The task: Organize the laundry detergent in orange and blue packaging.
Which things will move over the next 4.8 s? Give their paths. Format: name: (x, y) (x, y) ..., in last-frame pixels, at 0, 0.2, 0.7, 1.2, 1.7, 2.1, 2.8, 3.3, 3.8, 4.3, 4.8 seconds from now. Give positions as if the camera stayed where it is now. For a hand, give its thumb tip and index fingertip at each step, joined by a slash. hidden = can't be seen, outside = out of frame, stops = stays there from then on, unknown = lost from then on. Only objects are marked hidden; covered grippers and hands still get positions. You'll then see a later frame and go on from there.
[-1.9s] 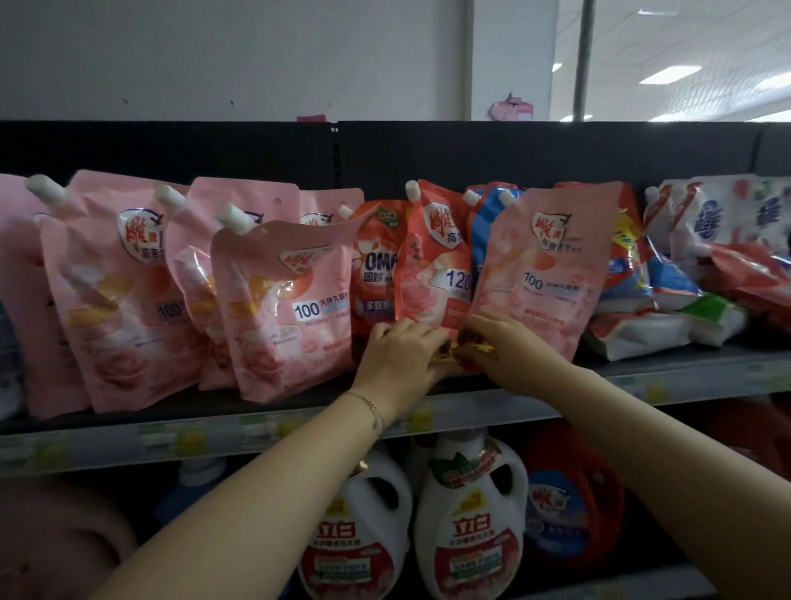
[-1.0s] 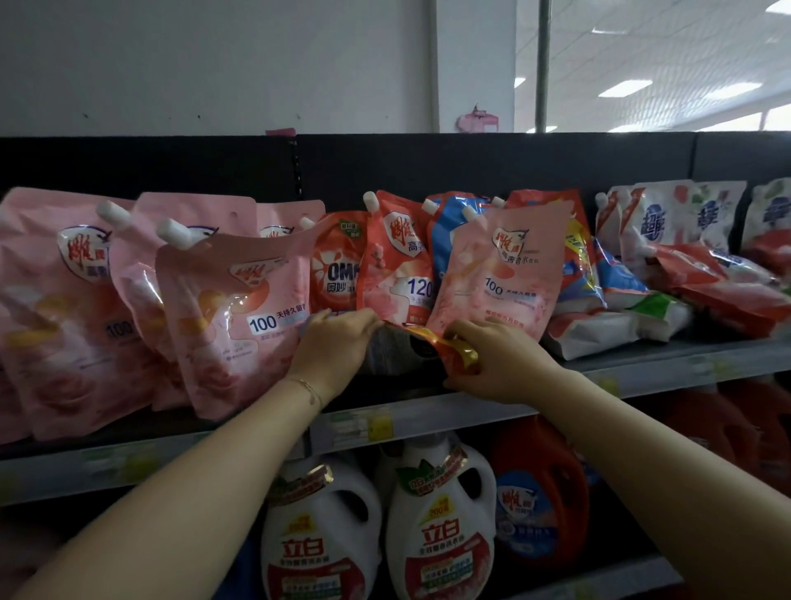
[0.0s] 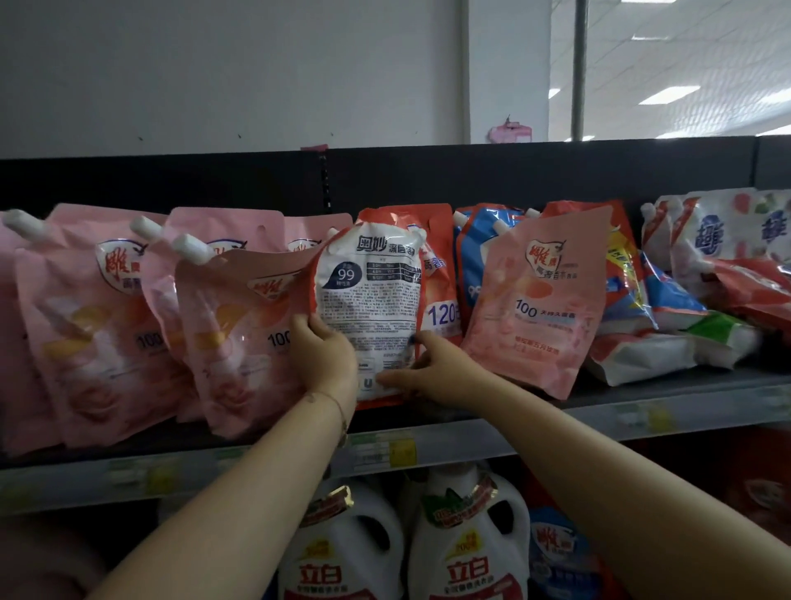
orange and white OMO detergent pouch: (367, 309) (348, 311) (350, 307) (348, 318) stops
pink detergent pouch: (540, 303) (540, 303) (540, 303) (540, 303) (550, 290) (548, 295) (459, 289) (477, 287) (468, 290) stops
orange OMO pouch with yellow stripe: (624, 270) (624, 270) (624, 270) (624, 270) (624, 270) (624, 270) (624, 270) (624, 270) (624, 263) (607, 263) (583, 261)
left hand: (307, 317)/(320, 323) (298, 328)/(303, 338) (387, 349)/(383, 354) (432, 339)/(432, 331) (490, 313)/(473, 321) (471, 311)/(459, 324) (449, 348)/(409, 324) (521, 346)/(519, 317) (580, 298)/(556, 315) (572, 304)/(563, 301) (546, 305)/(556, 299)
right hand: (377, 380)/(398, 349) (351, 393)/(367, 341) (397, 371)/(404, 352) (440, 354)/(433, 347) (542, 311)/(545, 304) (536, 357)/(549, 312) (493, 369)/(496, 340) (564, 323)/(581, 324) (635, 299)/(656, 313) (621, 302)/(634, 286) (585, 323)/(600, 290)

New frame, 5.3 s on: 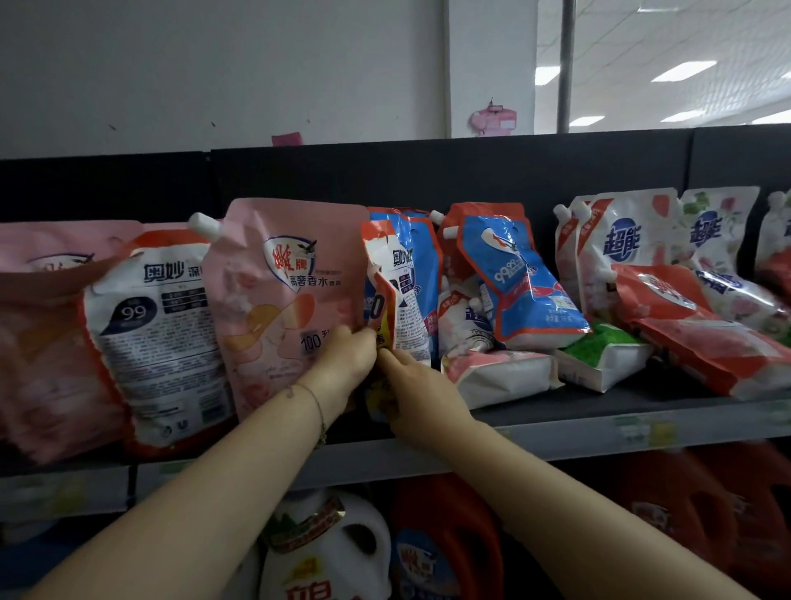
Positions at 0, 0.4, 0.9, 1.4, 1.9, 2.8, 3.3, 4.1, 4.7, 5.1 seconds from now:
white and red coconut detergent pouch: (486, 353) (486, 353) (486, 353) (478, 357) (482, 351) (470, 290) stops
blue detergent pouch with orange trim: (513, 276) (513, 276) (513, 276) (546, 273) (549, 276) (540, 284) (536, 276) (511, 281) (532, 274) (554, 250)
left hand: (379, 325)/(385, 333) (396, 338)/(387, 350) (488, 328)/(478, 333) (473, 324)/(460, 317) (461, 329)/(450, 326) (465, 279)/(468, 289) (530, 310)/(532, 293) (505, 288)/(476, 289) (511, 252)/(503, 253) (540, 224)/(526, 225)
right hand: (385, 405)/(372, 356) (387, 405)/(394, 396) (520, 337)/(527, 329) (516, 349)/(488, 339) (540, 332)/(525, 332) (454, 378)/(471, 318) (532, 340)/(537, 336) (581, 366)/(589, 336) (596, 320)/(580, 317) (536, 317)/(525, 309)

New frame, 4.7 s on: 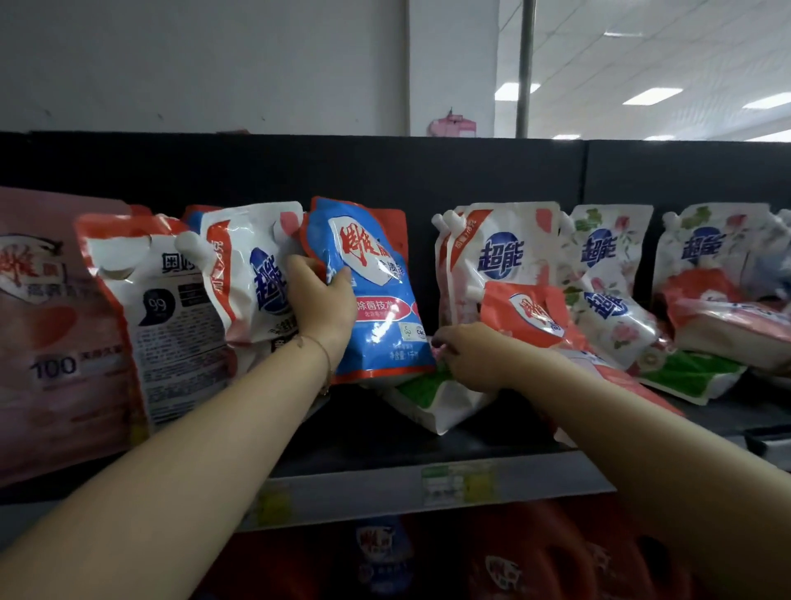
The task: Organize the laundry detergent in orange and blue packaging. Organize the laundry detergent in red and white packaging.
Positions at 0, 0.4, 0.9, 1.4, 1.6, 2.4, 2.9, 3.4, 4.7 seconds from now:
blue detergent pouch with orange trim: (365, 291) (367, 265) (323, 279) (340, 273) (351, 305) (330, 309) (341, 310) (336, 317) (336, 317)
white and green floral detergent pouch: (435, 393) (442, 384) (426, 373) (415, 297) (413, 322) (417, 315) (426, 318) stops
red 120 detergent pouch: (556, 340) (556, 340) (556, 340) (556, 340) (556, 340) (556, 340) (556, 340) (578, 348) (526, 304)
left hand: (343, 264)/(326, 265) (350, 233)/(328, 233) (299, 247)/(273, 251) (317, 257)/(306, 261) (344, 290)/(328, 293) (352, 394)/(306, 337) (343, 405)/(309, 375) (452, 394)/(444, 384) (486, 287)/(469, 284)
right hand: (439, 346)/(433, 340) (389, 338)/(387, 328) (386, 335)/(384, 330) (433, 253)/(427, 265) (417, 284)/(411, 294) (428, 386)/(435, 360) (461, 411)/(465, 405) (518, 407)/(510, 374) (536, 411)/(519, 349)

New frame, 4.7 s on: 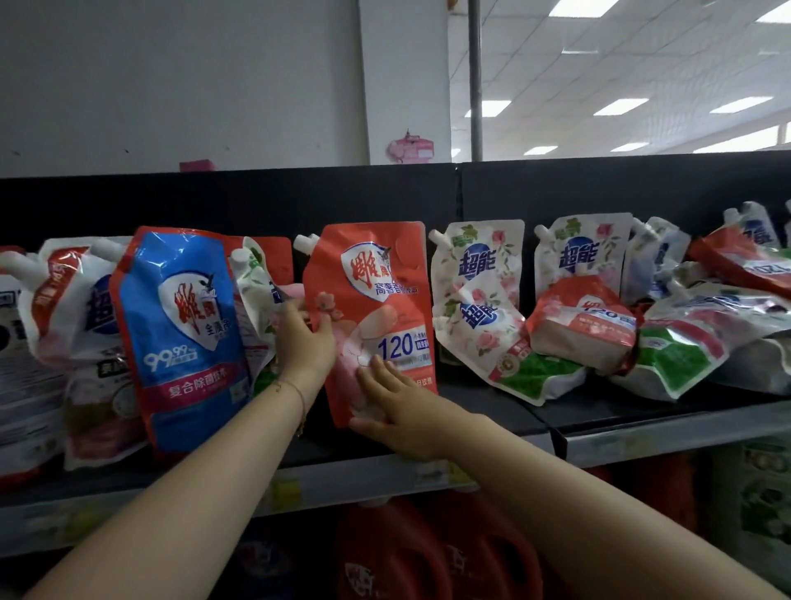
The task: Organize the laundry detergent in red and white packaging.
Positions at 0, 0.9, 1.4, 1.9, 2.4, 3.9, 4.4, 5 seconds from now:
white and green floral detergent pouch: (497, 340) (494, 333) (495, 339) (509, 322) (484, 301) (478, 304) stops
red 120 detergent pouch: (583, 324) (583, 324) (583, 324) (583, 324) (583, 324) (595, 291) (525, 309) (525, 308)
left hand: (323, 306)/(314, 303) (488, 364)/(481, 361) (472, 338)/(468, 339) (488, 300)/(497, 288) (447, 293)/(453, 282) (536, 260)/(544, 271) (493, 289)/(477, 285) (630, 346)/(613, 340)
right hand: (350, 421)/(357, 363) (525, 377)/(522, 357) (569, 379)/(557, 373) (569, 407)/(542, 352) (503, 392)/(491, 362) (572, 387)/(568, 364) (561, 391)/(559, 377) (649, 352)/(654, 341)

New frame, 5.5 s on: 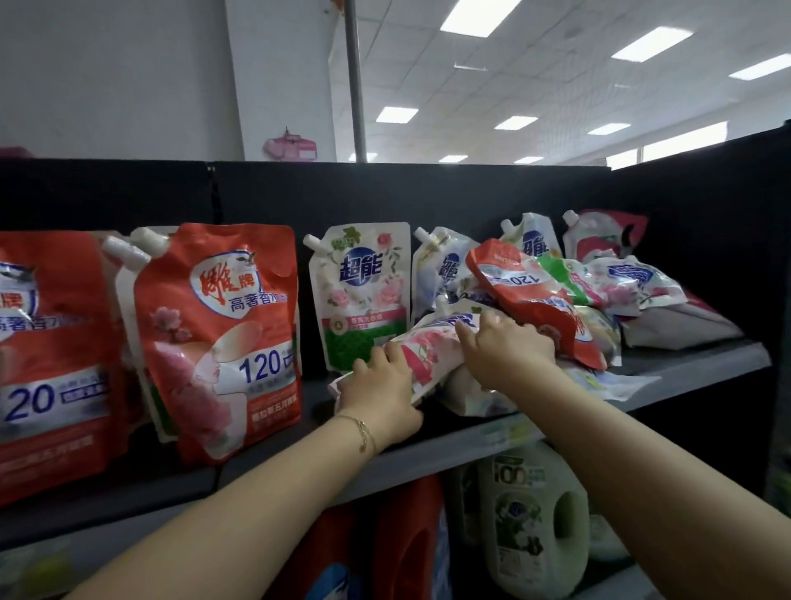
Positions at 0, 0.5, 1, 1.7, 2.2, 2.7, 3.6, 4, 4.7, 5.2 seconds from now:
white and green floral detergent pouch: (426, 350) (429, 351) (419, 346) (373, 324) (339, 298) (343, 305) (357, 304) (368, 299) (377, 310) (377, 310)
left hand: (421, 410)/(392, 341) (425, 403)/(389, 335) (396, 396)/(379, 354) (389, 371)/(341, 340) (361, 378)/(335, 348) (354, 368)/(333, 365) (364, 381)/(358, 360) (356, 388)/(367, 386) (499, 302)/(488, 303) (512, 323)/(519, 284)
right hand: (461, 323)/(490, 319) (465, 325)/(494, 313) (450, 319)/(473, 305) (402, 288)/(405, 238) (310, 354)/(341, 290) (329, 373)/(360, 339) (374, 379)/(368, 371) (359, 370)/(372, 345) (529, 298)/(524, 283) (557, 341)/(566, 335)

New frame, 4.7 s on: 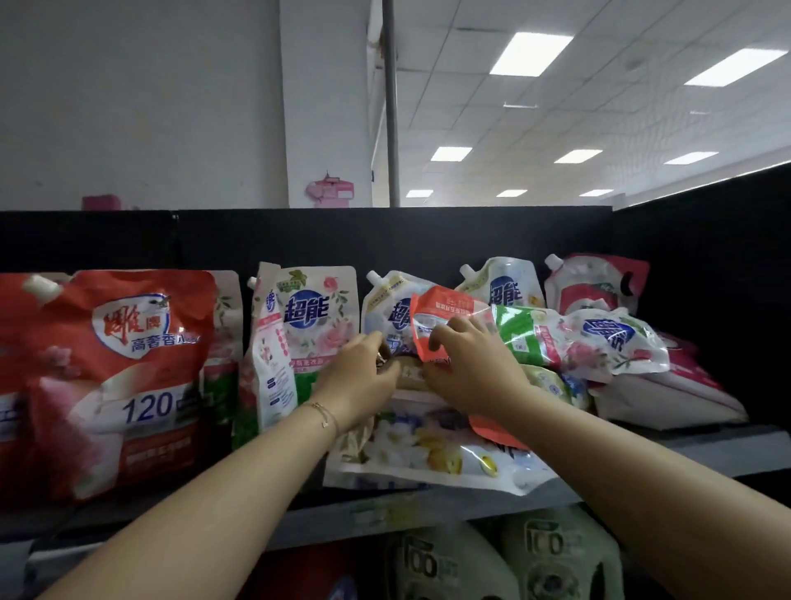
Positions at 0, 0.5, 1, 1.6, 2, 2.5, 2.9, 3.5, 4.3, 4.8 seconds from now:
red 120 detergent pouch: (463, 353) (469, 358) (467, 353) (410, 309) (364, 290) (349, 294) (329, 293) (311, 356) (316, 351) (316, 351)
left hand: (399, 358)/(389, 359) (430, 381)/(445, 337) (447, 385)/(421, 308) (426, 372)/(408, 349) (355, 271)/(352, 285) (316, 245)/(308, 253) (293, 238)/(293, 241) (319, 300)/(301, 297) (395, 431)/(386, 427) (396, 496)/(384, 434)
right hand: (422, 357)/(429, 339) (452, 410)/(472, 403) (442, 337)/(447, 352) (390, 224)/(378, 240) (364, 196)/(351, 213) (325, 306)/(373, 301) (297, 323)/(339, 323) (315, 371)/(337, 371) (392, 426)/(406, 417) (460, 481)/(411, 406)

